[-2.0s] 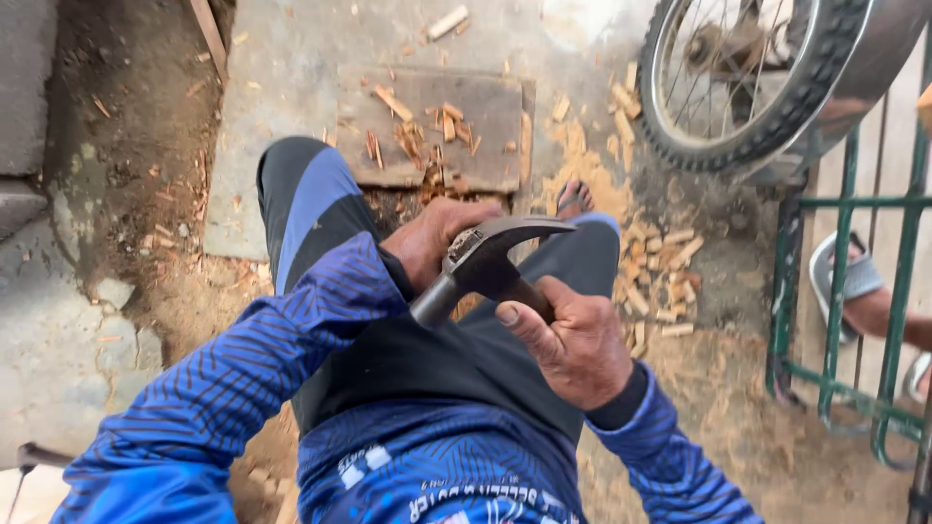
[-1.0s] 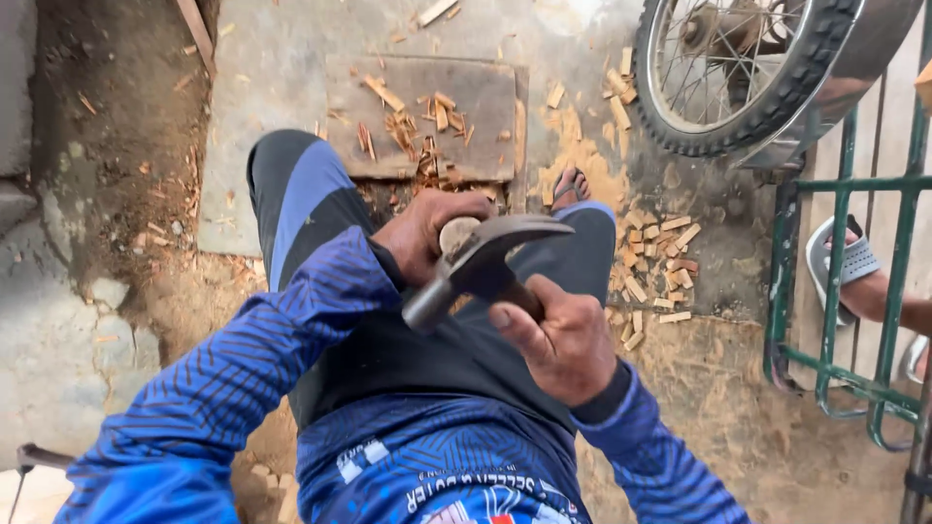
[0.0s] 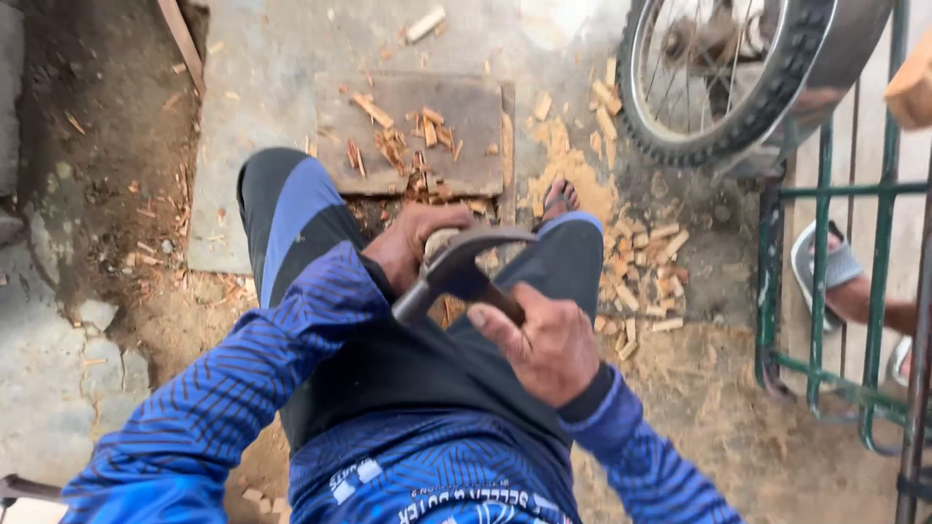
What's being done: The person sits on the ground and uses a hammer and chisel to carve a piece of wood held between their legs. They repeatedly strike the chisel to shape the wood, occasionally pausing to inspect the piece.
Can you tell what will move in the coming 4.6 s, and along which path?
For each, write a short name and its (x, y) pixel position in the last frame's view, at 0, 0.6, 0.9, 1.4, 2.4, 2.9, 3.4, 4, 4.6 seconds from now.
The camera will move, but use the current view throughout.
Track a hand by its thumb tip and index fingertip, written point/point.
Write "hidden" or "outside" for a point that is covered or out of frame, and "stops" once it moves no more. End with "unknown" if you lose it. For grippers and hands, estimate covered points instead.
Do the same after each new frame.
claw hammer: (463, 277) (459, 272) (470, 263) (517, 275) (487, 276) (559, 283) (549, 297) stops
wooden-handled chisel: (441, 243) (438, 240) (443, 232) (473, 239) (465, 245) (481, 220) (492, 238) (489, 248) (484, 248)
left hand: (460, 283)/(472, 238) (456, 288)/(468, 246) (460, 275)/(475, 241) (478, 268)/(497, 242) (470, 289)/(497, 259) (511, 261)/(494, 221) (508, 279)/(508, 246) (505, 291)/(510, 253) (497, 286)/(509, 257)
right hand: (477, 312)/(511, 319) (467, 318)/(502, 321) (471, 307)/(500, 314) (515, 316)/(524, 334) (492, 314)/(520, 329) (561, 322)/(545, 331) (553, 336)/(536, 346) stops

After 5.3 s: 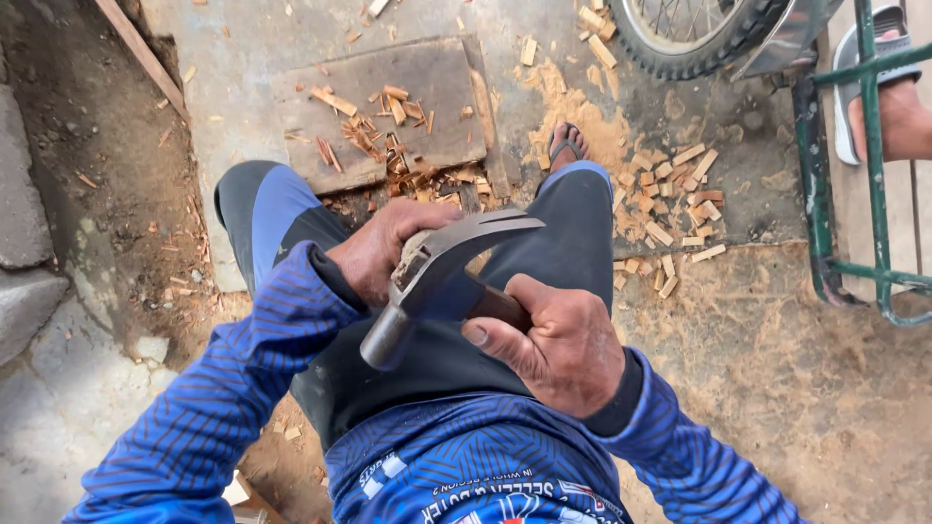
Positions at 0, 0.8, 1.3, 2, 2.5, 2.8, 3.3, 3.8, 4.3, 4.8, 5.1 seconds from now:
claw hammer: (451, 284) (474, 265) (473, 287) (472, 282) (462, 285) (452, 286) (477, 295) (478, 311) (462, 310) (459, 303) (466, 311)
wooden-handled chisel: (417, 247) (432, 243) (431, 265) (432, 257) hidden hidden hidden (443, 280) (427, 272) (426, 270) (434, 278)
left hand: (443, 291)/(462, 253) (460, 288)/(477, 243) (463, 301)/(470, 259) (465, 293)/(477, 253) (470, 295)/(471, 275) (457, 295)/(459, 272) (454, 320)/(487, 274) (451, 315)/(485, 267) (443, 305)/(466, 265) (454, 307)/(460, 274) (453, 307)/(464, 272)
right hand: (471, 324)/(509, 325) (491, 312)/(535, 319) (489, 328)/(524, 329) (488, 329)/(539, 333) (485, 331)/(528, 330) (474, 332)/(520, 331) (493, 341)/(537, 342) (491, 344)/(526, 341) (474, 341)/(512, 331) (477, 343)/(529, 342) (478, 347)/(523, 343)

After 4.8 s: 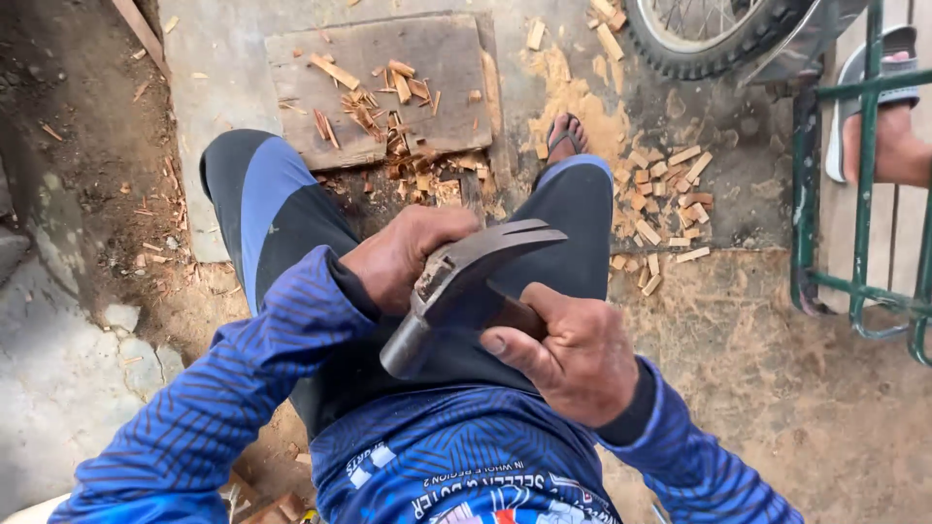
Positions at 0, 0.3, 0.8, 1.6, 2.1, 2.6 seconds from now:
claw hammer: (470, 295) (477, 304) (490, 299) (463, 294) (557, 280) (550, 215)
wooden-handled chisel: (437, 259) (444, 268) (450, 271) (476, 292) (491, 303) (518, 279)
left hand: (463, 299)/(472, 265) (462, 299)/(475, 263) (470, 305)/(483, 267) (458, 281)/(466, 259) (515, 326)/(514, 307) (581, 326)/(586, 325)
right hand: (488, 339)/(538, 339) (490, 343)/(532, 339) (503, 345)/(550, 347) (482, 327)/(532, 326) (570, 262)/(545, 291) (540, 237)/(538, 258)

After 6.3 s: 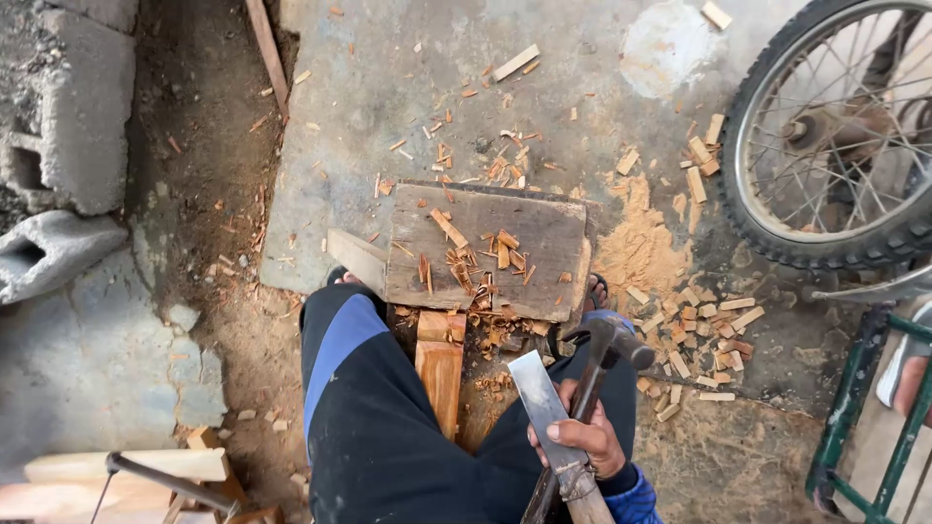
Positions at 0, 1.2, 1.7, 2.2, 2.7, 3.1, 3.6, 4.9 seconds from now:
claw hammer: (585, 396) (503, 473) outside outside outside outside outside hidden
wooden-handled chisel: (561, 444) outside (460, 479) (450, 475) (446, 473) (447, 477) (447, 483) (458, 483)
right hand: (557, 426)/(565, 408) outside/(498, 500) outside outside outside outside outside unknown

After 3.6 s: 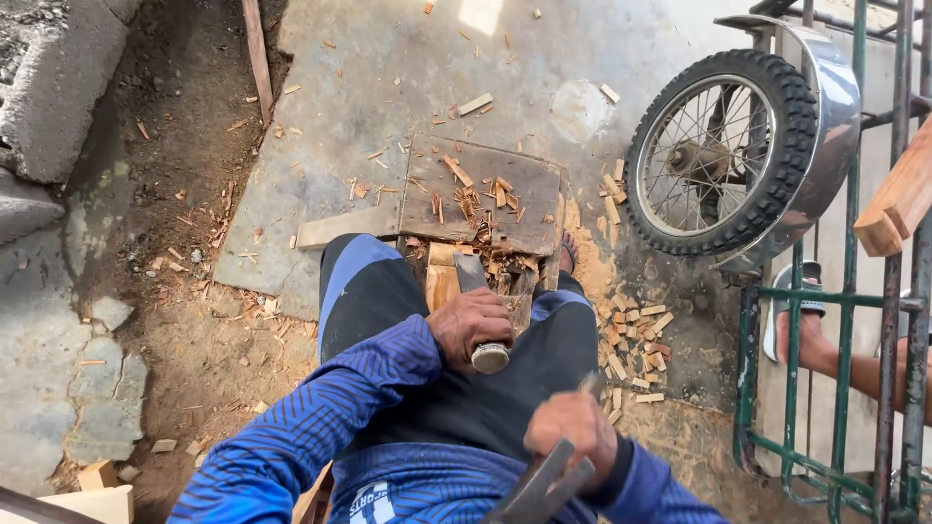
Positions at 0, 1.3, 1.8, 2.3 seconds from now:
claw hammer: (550, 473) hidden (597, 410) hidden
wooden-handled chisel: (479, 313) (495, 298) (487, 286) (489, 286)
left hand: (489, 367)/(504, 342) (519, 346)/(525, 320) (508, 335)/(514, 310) (513, 336)/(516, 310)

